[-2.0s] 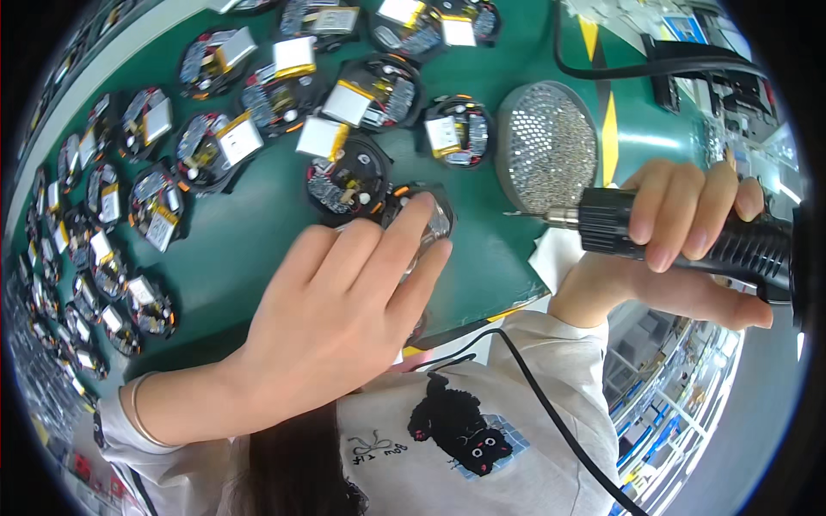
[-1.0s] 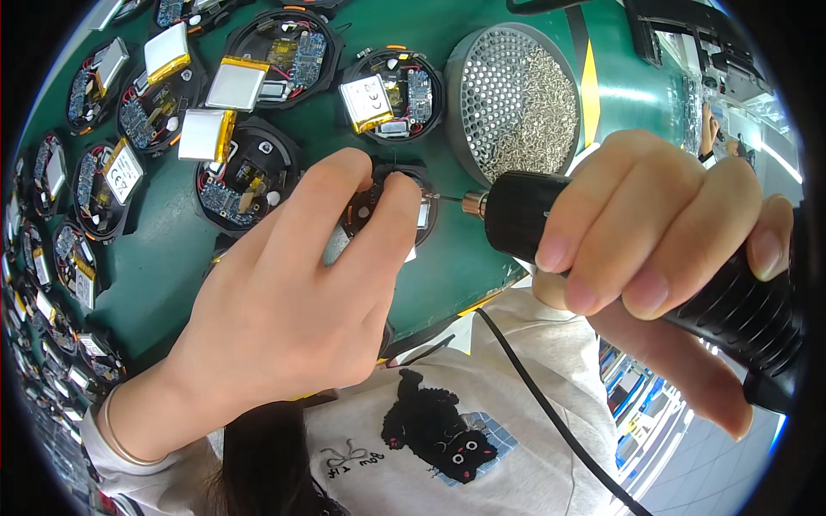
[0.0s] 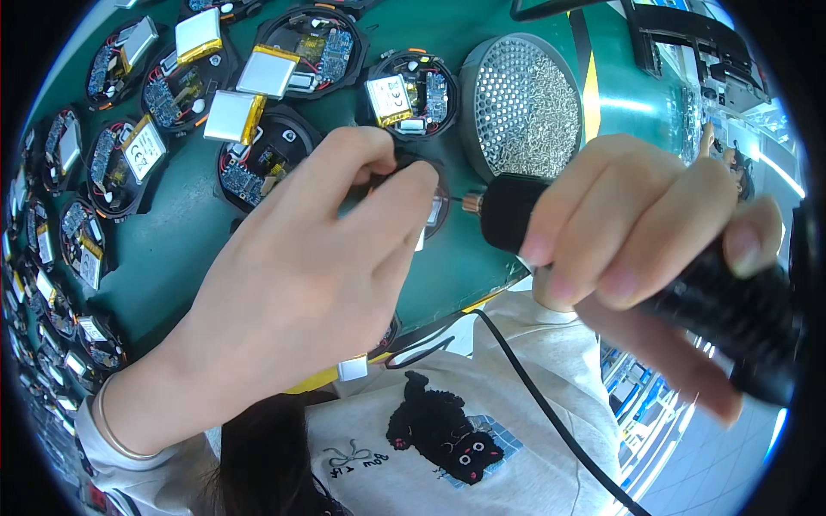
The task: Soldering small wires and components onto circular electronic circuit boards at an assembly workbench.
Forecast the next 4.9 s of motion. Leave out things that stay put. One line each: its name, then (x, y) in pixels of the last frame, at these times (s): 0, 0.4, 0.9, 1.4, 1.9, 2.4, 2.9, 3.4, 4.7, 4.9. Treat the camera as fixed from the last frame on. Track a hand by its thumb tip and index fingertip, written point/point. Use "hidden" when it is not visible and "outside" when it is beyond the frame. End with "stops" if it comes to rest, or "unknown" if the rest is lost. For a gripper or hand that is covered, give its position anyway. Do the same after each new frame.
black electric screwdriver: (626, 252) (630, 243) (625, 254) (627, 271) (634, 254) (647, 246) (633, 241) (629, 249) (621, 251) (614, 248)
left hand: (353, 264)/(395, 200) (387, 248)/(420, 220) (386, 255)/(405, 231) (384, 263)/(410, 242) (385, 252)/(410, 233) (397, 264)/(411, 227) (375, 248)/(392, 202) (389, 236)/(417, 190) (373, 258)/(399, 220) (385, 256)/(396, 220)
right hand: (696, 425)/(757, 248) (754, 356)/(747, 232) (748, 363)/(749, 240) (732, 388)/(747, 272) (757, 354)/(755, 251) (757, 368)/(758, 248) (704, 429)/(748, 279) (701, 431)/(757, 285) (700, 433)/(748, 289) (685, 448)/(744, 295)

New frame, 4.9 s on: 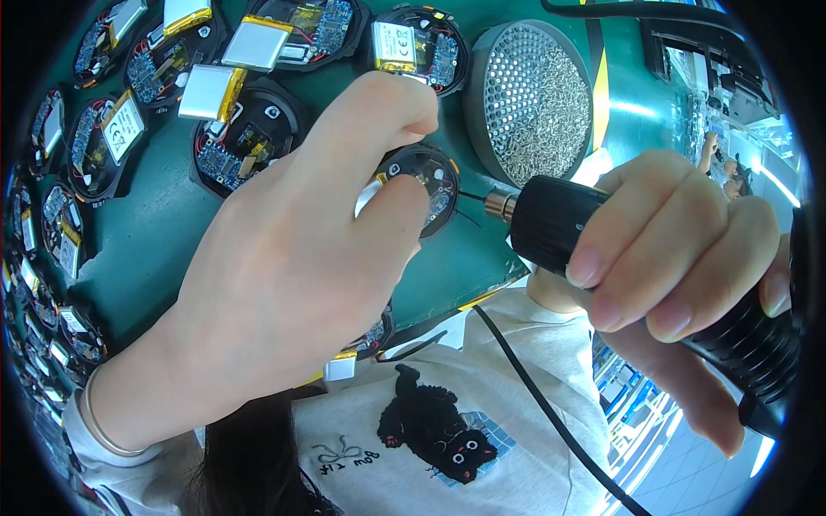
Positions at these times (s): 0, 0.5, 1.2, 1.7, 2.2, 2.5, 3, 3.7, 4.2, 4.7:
black electric screwdriver: (635, 264) (611, 276) (636, 264) (639, 267) (637, 299) (638, 299) (631, 318) (622, 298) (690, 181) (667, 206)
round black circuit module with silver battery and thin loose wire: (413, 190) (407, 188) (416, 192) (417, 193) (417, 195) (418, 192) (420, 197) (415, 198) (403, 196) (405, 217)
left hand: (383, 250)/(398, 212) (369, 252)/(384, 211) (386, 251)/(404, 204) (402, 259)/(419, 199) (395, 254)/(407, 197) (393, 251)/(403, 199) (389, 254)/(404, 209) (393, 259)/(397, 206) (389, 257)/(425, 221) (367, 259)/(436, 210)
right hand: (681, 476)/(766, 336) (661, 485)/(748, 352) (687, 478)/(786, 327) (693, 479)/(782, 356) (664, 501)/(758, 406) (661, 503)/(757, 401) (652, 503)/(737, 431) unknown

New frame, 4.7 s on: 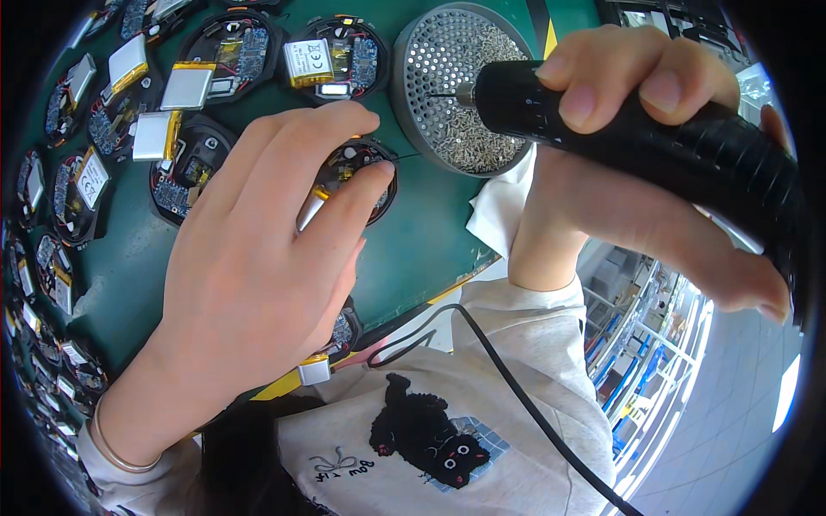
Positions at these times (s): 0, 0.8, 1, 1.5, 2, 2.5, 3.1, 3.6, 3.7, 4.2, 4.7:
black electric screwdriver: (626, 123) (576, 244) (563, 244) (580, 244) (560, 182) (614, 185) (609, 207) (620, 194) (642, 178) (632, 181) (592, 167)
round black circuit module with silver battery and thin loose wire: (351, 184) (330, 210) (314, 193) (317, 186) (319, 182) (339, 189) (341, 191) (351, 183) stops
round black circuit module with plain silver battery: (197, 170) (197, 170) (197, 170) (197, 170) (197, 170) (197, 170) (197, 170) (197, 170) (190, 170) (314, 171) (337, 164)
left hand: (326, 237)/(381, 173) (318, 253)/(348, 190) (304, 240)/(326, 175) (307, 237)/(326, 171) (324, 238)/(332, 169) (342, 225)/(328, 207) (354, 248)/(334, 218) (301, 223)/(268, 107) (259, 242)/(220, 155) (314, 224)/(323, 156) (311, 221)/(323, 148)
right hand: (725, 329)/(670, 108) (492, 283)/(472, 255) (444, 205)/(448, 186) (395, 191)/(401, 165) unknown

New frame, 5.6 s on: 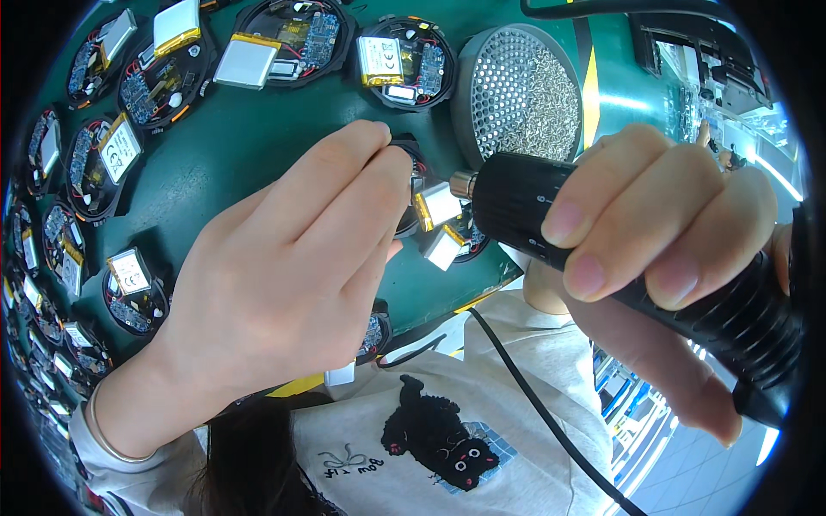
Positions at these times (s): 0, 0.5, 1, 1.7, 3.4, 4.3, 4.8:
black electric screwdriver: (613, 243) (632, 217) (662, 150) (645, 222) (670, 140) (635, 218) (651, 216)
round black circuit module with plain silver battery: (385, 188) (393, 180) (392, 174) (403, 173) (398, 176) (406, 177) (408, 176)
left hand: (359, 255)/(381, 188) (366, 245)/(394, 179) (354, 236)/(377, 186) (354, 219)/(412, 158) (355, 219)/(420, 143) (367, 218)/(430, 141) (381, 211)/(435, 134)

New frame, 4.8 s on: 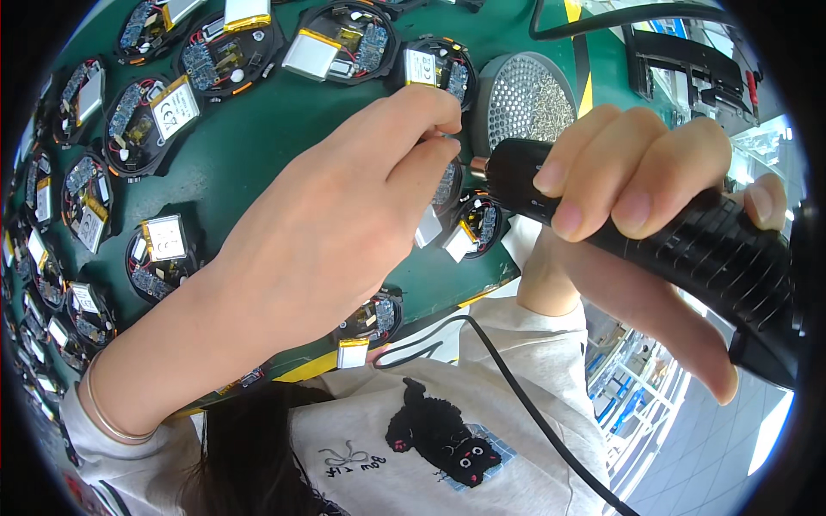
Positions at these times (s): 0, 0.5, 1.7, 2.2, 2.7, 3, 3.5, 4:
black electric screwdriver: (629, 213) (624, 214) (660, 157) (669, 190) (611, 247) (597, 254) (598, 257) (602, 247)
round black circuit module with plain silver battery: (423, 181) (422, 182) (244, 145) stops
round black circuit module with silver battery: (368, 316) (368, 316) (368, 316) (406, 217) (415, 201) (413, 201) hidden hidden
left hand: (395, 211)/(450, 146) (387, 211)/(447, 149) (485, 498)/(519, 459) (381, 272)/(421, 215) (396, 248)/(428, 191) (383, 248)/(416, 193) (412, 246)/(439, 199) (382, 254)/(412, 200)

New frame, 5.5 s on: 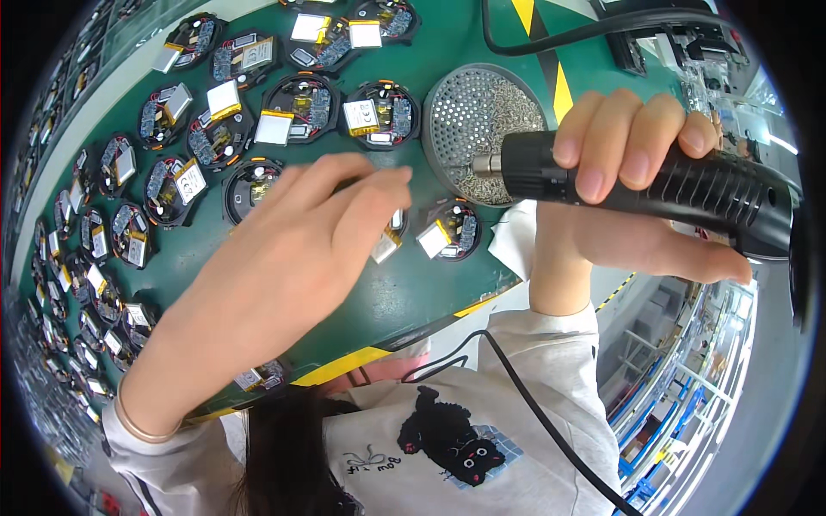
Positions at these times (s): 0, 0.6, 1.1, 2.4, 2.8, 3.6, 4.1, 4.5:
black electric screwdriver: (632, 177) (544, 194) (567, 161) (605, 147) (574, 130) (546, 215) (529, 233) (621, 143)
round black circuit module with silver battery: (374, 217) (363, 214) (371, 214) (380, 208) (383, 210) (381, 209) (377, 212) (374, 200)
left hand: (344, 263)/(390, 204) (375, 256)/(383, 173) (364, 258)/(383, 200) (352, 265)/(376, 208) (349, 264)/(375, 208) (364, 264)/(383, 208) (365, 263)/(376, 211) (346, 240)/(387, 209)
right hand: (731, 306)/(717, 149) (668, 350)/(596, 130) (720, 297)/(623, 106) (736, 320)/(683, 124) (701, 287)/(674, 74) (663, 402)/(621, 159) (659, 424)/(586, 218) (741, 311)/(692, 120)

